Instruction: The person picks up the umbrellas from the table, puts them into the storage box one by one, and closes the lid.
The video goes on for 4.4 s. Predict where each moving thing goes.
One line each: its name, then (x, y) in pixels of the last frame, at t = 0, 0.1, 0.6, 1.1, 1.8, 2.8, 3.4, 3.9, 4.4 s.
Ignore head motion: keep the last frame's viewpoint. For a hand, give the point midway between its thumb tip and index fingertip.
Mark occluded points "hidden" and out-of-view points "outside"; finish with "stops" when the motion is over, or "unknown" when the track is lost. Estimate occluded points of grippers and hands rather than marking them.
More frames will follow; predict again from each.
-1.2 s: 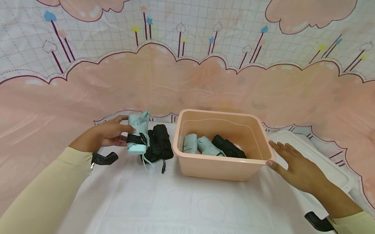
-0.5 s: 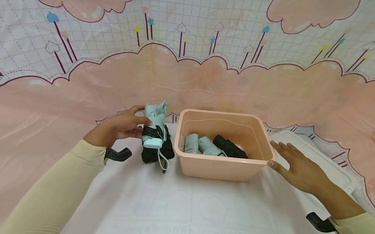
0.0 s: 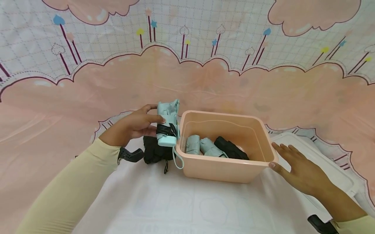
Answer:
light blue folded umbrella: (168, 124) (170, 124) (178, 127) (203, 142) stops
left hand: (159, 113) (161, 112) (171, 115) (169, 116) (151, 125) (142, 140) (144, 143) stops

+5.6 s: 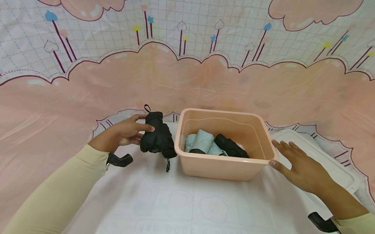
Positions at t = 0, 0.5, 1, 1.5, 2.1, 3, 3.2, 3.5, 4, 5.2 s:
black folded umbrella: (153, 132) (161, 127) (170, 125) (177, 125) (213, 144) stops
left hand: (147, 122) (155, 117) (163, 113) (170, 114) (167, 116) (154, 133) (154, 134) (155, 137) (160, 137) (165, 144)

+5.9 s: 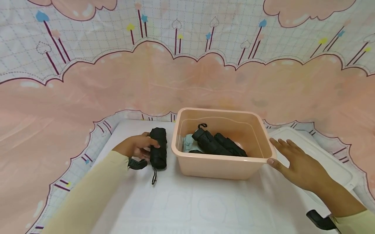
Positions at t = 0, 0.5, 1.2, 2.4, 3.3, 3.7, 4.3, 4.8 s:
black folded umbrella in sleeve: (158, 148) (155, 142) (161, 131) (187, 128) (187, 139) stops
left hand: (152, 140) (148, 132) (154, 119) (173, 112) (169, 127) (171, 147) (171, 162) (171, 161)

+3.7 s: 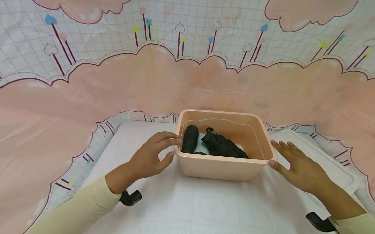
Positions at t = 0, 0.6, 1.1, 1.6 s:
left hand: (173, 148) (173, 163) stops
right hand: (267, 150) (267, 150) (278, 146) (288, 148)

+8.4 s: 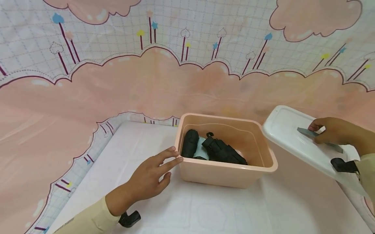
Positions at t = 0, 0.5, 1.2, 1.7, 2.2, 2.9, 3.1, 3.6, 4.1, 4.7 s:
white box lid with gray handle: (316, 140) (303, 135) (280, 131) (271, 131) (268, 129) (256, 128) (251, 128) (241, 129) (232, 131) (225, 133)
right hand: (308, 137) (292, 133) (268, 130) (258, 129) (254, 125) (243, 123) (238, 123) (228, 125) (219, 128) (214, 130)

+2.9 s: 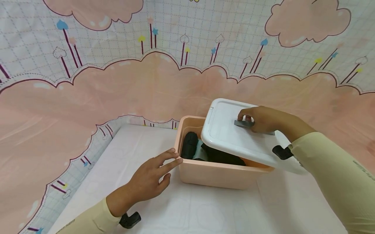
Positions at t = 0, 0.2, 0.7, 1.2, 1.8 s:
white box lid with gray handle: (254, 129) (249, 129) (240, 131) (230, 133) (224, 135)
right hand: (241, 125) (237, 125) (227, 127) (218, 130) (213, 132)

